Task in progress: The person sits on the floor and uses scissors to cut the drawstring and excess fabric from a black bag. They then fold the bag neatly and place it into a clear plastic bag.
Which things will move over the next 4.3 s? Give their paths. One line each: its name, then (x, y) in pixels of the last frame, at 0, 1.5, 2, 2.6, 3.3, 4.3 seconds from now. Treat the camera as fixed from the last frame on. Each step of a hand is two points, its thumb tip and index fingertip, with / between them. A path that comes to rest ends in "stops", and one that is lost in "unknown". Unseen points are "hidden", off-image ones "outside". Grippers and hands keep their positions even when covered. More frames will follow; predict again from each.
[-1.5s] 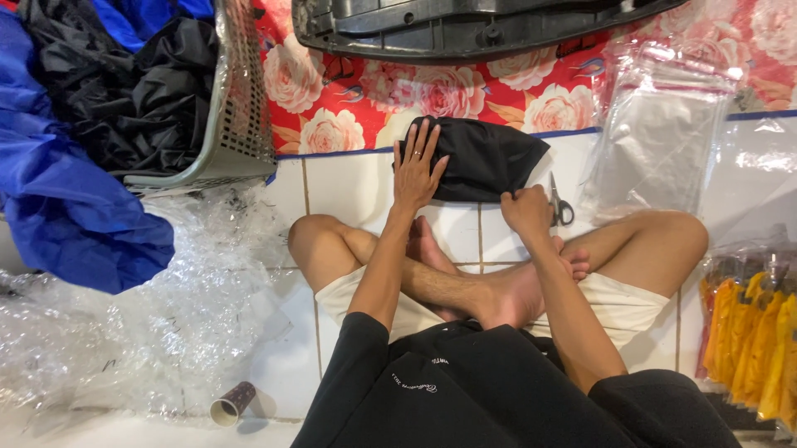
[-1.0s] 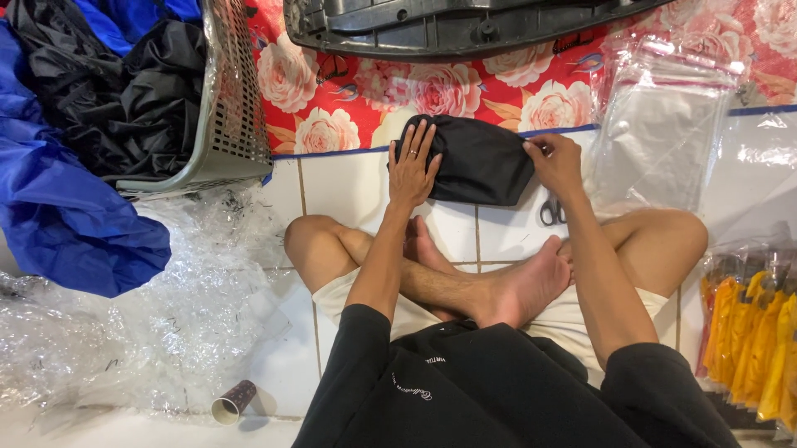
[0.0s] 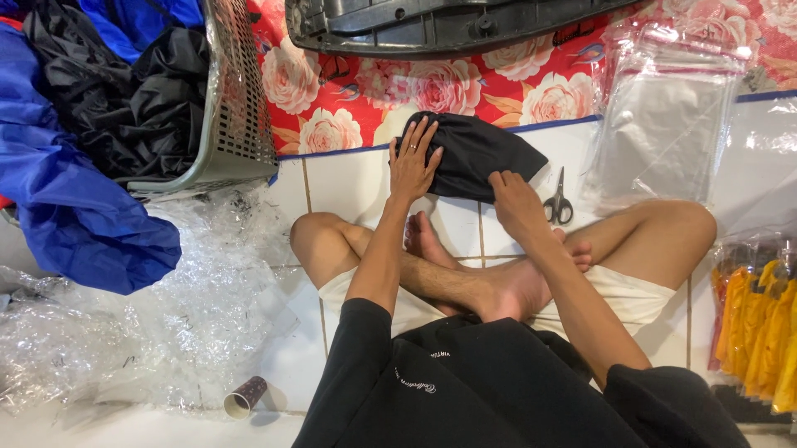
left hand: (441, 149)/(436, 122) (438, 130)/(421, 136) (408, 135)/(408, 140) (419, 138)/(414, 141) (479, 201)/(444, 133) (480, 153)/(492, 121)
right hand: (502, 200)/(495, 182) (488, 211)/(489, 189) (492, 217)/(494, 208) (438, 143)/(433, 115) (445, 139)/(437, 110) (454, 182)/(489, 126)

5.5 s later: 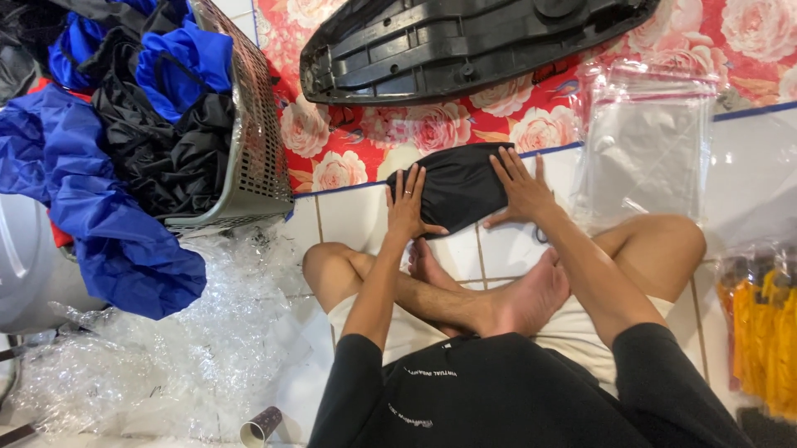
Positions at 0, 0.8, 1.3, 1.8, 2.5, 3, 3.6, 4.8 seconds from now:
clear plastic bag: hidden (657, 155) (584, 174) (301, 253) (268, 227) (260, 216) (249, 238) (306, 220)
left hand: (444, 236)/(424, 169) (441, 214)/(416, 183) (429, 221)/(434, 213) (374, 216)/(353, 206) (388, 223)/(358, 207) (378, 216)/(388, 219) (349, 211)/(335, 202) (364, 213)/(364, 212)
right hand: (481, 229)/(490, 158) (664, 178)/(664, 178) (549, 173)/(544, 182) (477, 178)/(429, 204) (405, 199)/(409, 194) (385, 208)/(388, 203) (394, 267)/(388, 251) (394, 254)/(393, 240)

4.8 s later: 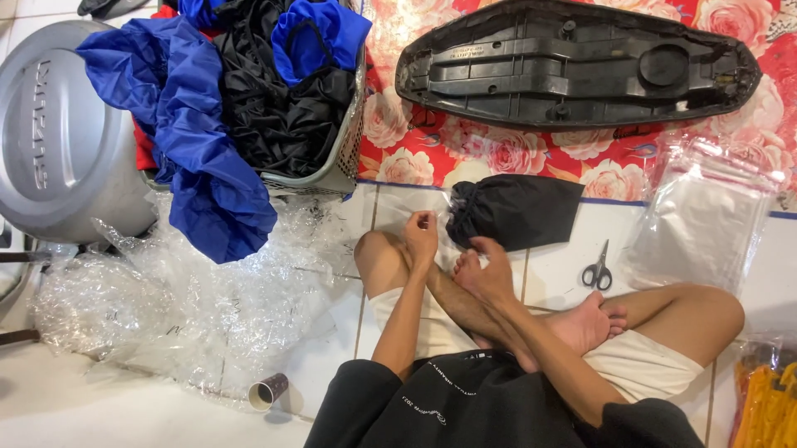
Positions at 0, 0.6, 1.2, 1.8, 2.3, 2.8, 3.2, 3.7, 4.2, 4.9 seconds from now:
black fabric bag: (514, 210) (520, 209) (540, 217) (529, 210) (526, 205) (515, 213) (557, 214) (546, 217) (528, 239) (616, 224)
clear plastic bag: (451, 214) (483, 224) (483, 224) (483, 224) (483, 224) (483, 224) (485, 241) (463, 235) (474, 235) (489, 212)
left hand: (432, 214)/(432, 213) (500, 206)/(483, 176) (522, 199)/(504, 201) (502, 220)/(490, 229) (512, 223)/(508, 221) (504, 241)/(496, 240) (472, 228)/(468, 217) (462, 228)/(456, 226) (447, 219)/(453, 214) (454, 224)/(472, 224)
right hand: (459, 260)/(459, 247) (489, 227)/(497, 239) (537, 230)/(547, 234) (579, 218)/(554, 220) (576, 230)/(527, 229) (520, 242)/(538, 222) (558, 243)/(575, 231) (561, 254)/(572, 242) (550, 262)/(567, 252) (628, 266)/(644, 256)

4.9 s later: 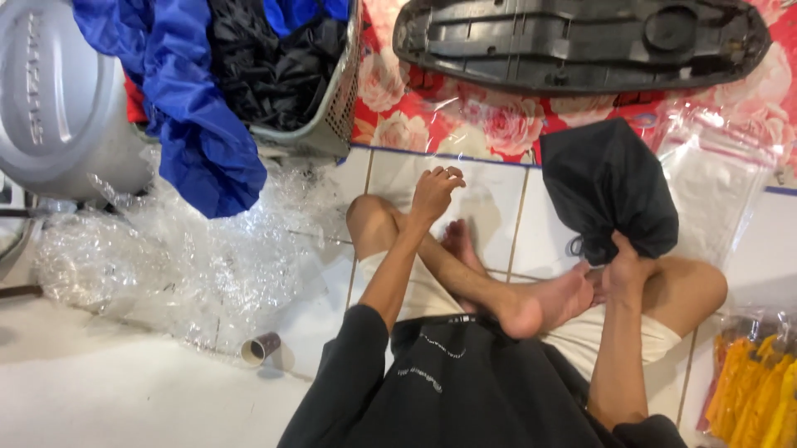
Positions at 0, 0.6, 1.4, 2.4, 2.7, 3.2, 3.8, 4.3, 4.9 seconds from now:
black fabric bag: (608, 189) (555, 196) (591, 189) (590, 200) (557, 210) (554, 221) (537, 206) (525, 223) (537, 222)
clear plastic bag: (461, 149) (472, 145) (476, 139) (480, 145) (473, 149) (475, 148) (470, 145) (465, 155) (464, 152)
left hand: (445, 186)/(463, 187) (474, 172)/(488, 152) (455, 167)/(473, 147) (474, 177)/(489, 158) (477, 174)/(489, 155) (485, 186)/(504, 155) (478, 191)/(496, 153) (474, 167)/(471, 170) (473, 164)/(476, 158)
right hand: (615, 230)/(632, 222) (584, 239)/(590, 231) (604, 236)/(619, 224) (608, 252)/(619, 244) (593, 256)/(599, 240) (587, 252)/(591, 241) (558, 248)/(573, 241) (570, 267)/(545, 239) (583, 235)/(574, 229)

